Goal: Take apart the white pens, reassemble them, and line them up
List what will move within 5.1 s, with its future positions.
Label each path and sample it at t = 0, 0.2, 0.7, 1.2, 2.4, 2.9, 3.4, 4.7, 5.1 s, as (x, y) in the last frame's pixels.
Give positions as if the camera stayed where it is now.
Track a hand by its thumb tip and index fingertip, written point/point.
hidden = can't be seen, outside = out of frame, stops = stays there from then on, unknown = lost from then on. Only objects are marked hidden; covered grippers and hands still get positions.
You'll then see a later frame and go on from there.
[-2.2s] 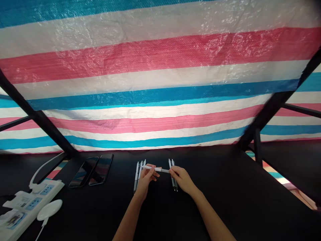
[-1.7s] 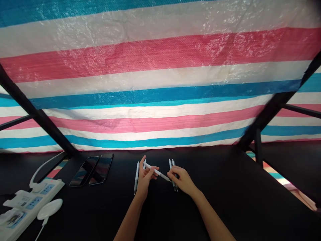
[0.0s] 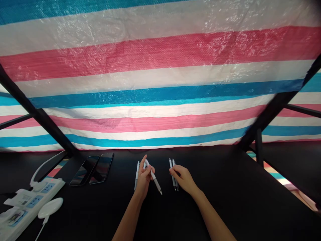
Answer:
white pen with grey grip: (153, 177) (154, 179) (153, 180) (154, 180) (152, 180) (135, 175) (134, 177) (142, 178) hidden
white pen with grey grip: (173, 175) (173, 175) (173, 175) (173, 175) (173, 175) (173, 175) (172, 175) (176, 165) (169, 167)
white pen with grey grip: (137, 176) (137, 176) (137, 176) (137, 176) (137, 176) (137, 176) (137, 177) (144, 177) hidden
white pen with grey grip: (140, 173) (140, 173) (140, 173) (140, 173) (140, 173) (140, 173) (140, 176) (147, 176) (147, 176)
white pen with grey grip: (144, 170) (144, 170) (144, 170) (144, 170) (144, 170) (144, 170) (143, 174) (149, 175) (149, 175)
left hand: (151, 163)/(146, 154) (152, 164)/(150, 155) (152, 164)/(151, 157) (152, 164)/(152, 158) (153, 164)/(148, 155) (138, 162)/(135, 157) (136, 166)/(133, 162) (142, 164)/(142, 162) (152, 168)/(149, 157)
right hand: (170, 168)/(172, 177) (170, 168)/(172, 177) (170, 168)/(172, 177) (171, 168)/(173, 177) (170, 168)/(172, 177) (171, 168)/(174, 178) (171, 169)/(176, 176) (175, 162)/(177, 168) (172, 164)/(170, 171)

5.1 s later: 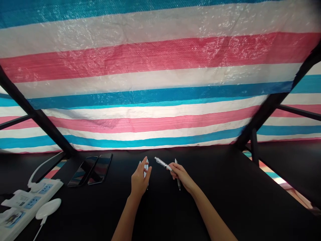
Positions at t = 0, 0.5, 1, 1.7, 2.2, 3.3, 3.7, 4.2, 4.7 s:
white pen with grey grip: (167, 166) (162, 170) (161, 170) (159, 166) (158, 166) (158, 165) (158, 166) (157, 166) (150, 164)
left hand: (150, 167)/(147, 157) (150, 168)/(151, 167) (149, 167)/(148, 175) (143, 163)/(145, 175) (142, 163)/(144, 175) (142, 163)/(144, 175) (142, 164)/(143, 176) (140, 162)/(137, 177) (133, 160)/(129, 175)
right hand: (170, 164)/(168, 171) (169, 166)/(167, 176) (167, 168)/(166, 176) (171, 164)/(167, 164) (170, 166)/(169, 166) (171, 164)/(170, 168) (171, 164)/(170, 173) (172, 165)/(169, 163) (175, 163)/(172, 161)

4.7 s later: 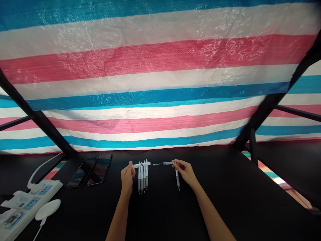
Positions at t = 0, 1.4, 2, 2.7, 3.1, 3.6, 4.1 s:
white pen with grey grip: (149, 164) (155, 167) stops
left hand: (132, 161)/(129, 176) (140, 162)/(136, 177) stops
right hand: (174, 163)/(171, 162) (168, 168)/(165, 165) (169, 167)/(167, 168) (169, 167)/(168, 172) (170, 166)/(170, 176) (168, 168)/(168, 172) (168, 167)/(170, 176)

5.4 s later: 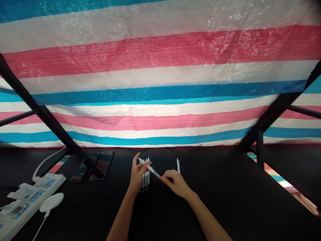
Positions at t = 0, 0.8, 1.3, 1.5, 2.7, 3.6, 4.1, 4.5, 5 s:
white pen with grey grip: (152, 170) (149, 175) (151, 177) (150, 177) (149, 178) (147, 179) (134, 175) (138, 174) (139, 174)
left hand: (147, 161)/(140, 152) (147, 161)/(140, 152) (149, 163)/(147, 155) (148, 162)/(146, 154) (148, 162)/(145, 153) (147, 162)/(146, 155) (138, 163)/(136, 159) (139, 164)/(137, 159) (141, 165)/(140, 161)
right hand: (161, 177)/(164, 185) (176, 161)/(174, 170) (183, 156)/(179, 166) (183, 156)/(178, 166) (182, 157)/(178, 166) (182, 157)/(178, 165) (182, 156)/(179, 166) (180, 157)/(178, 167) (175, 166)/(176, 168)

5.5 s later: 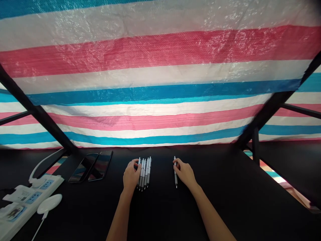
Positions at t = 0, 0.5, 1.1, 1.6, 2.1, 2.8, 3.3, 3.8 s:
white pen with grey grip: (138, 173) (139, 173) (139, 165) stops
white pen with grey grip: (176, 172) (174, 173) (164, 172) (162, 172) (161, 173) (160, 171) (159, 169) (158, 165)
left hand: (140, 164)/(140, 161) (143, 162)/(143, 159) (154, 168)/(155, 161) (153, 167)/(155, 166) (150, 166)/(153, 167) (149, 163)/(148, 175) (147, 161)/(145, 174) (144, 160)/(146, 172)
right hand: (175, 165)/(173, 164) (173, 168)/(169, 167) (165, 170)/(160, 170) (165, 169)/(160, 177) (166, 171)/(170, 183) (164, 170)/(166, 180) (162, 172)/(162, 174) (169, 163)/(170, 173)

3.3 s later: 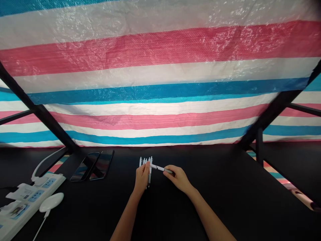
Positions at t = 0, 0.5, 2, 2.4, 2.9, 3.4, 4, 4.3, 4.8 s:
left hand: (149, 161)/(147, 174) (145, 160)/(147, 172) (148, 160)/(150, 170) (150, 162)/(153, 170) (149, 161)/(152, 172) (146, 160)/(147, 176) (146, 160)/(145, 177) (144, 160)/(144, 177) (148, 161)/(149, 176)
right hand: (164, 172)/(164, 174) (171, 163)/(172, 173) (173, 164)/(172, 160) (171, 164)/(169, 167) (170, 166)/(169, 164) (169, 169)/(166, 168) (168, 169)/(165, 171) (167, 170)/(165, 169) (166, 169)/(164, 174)

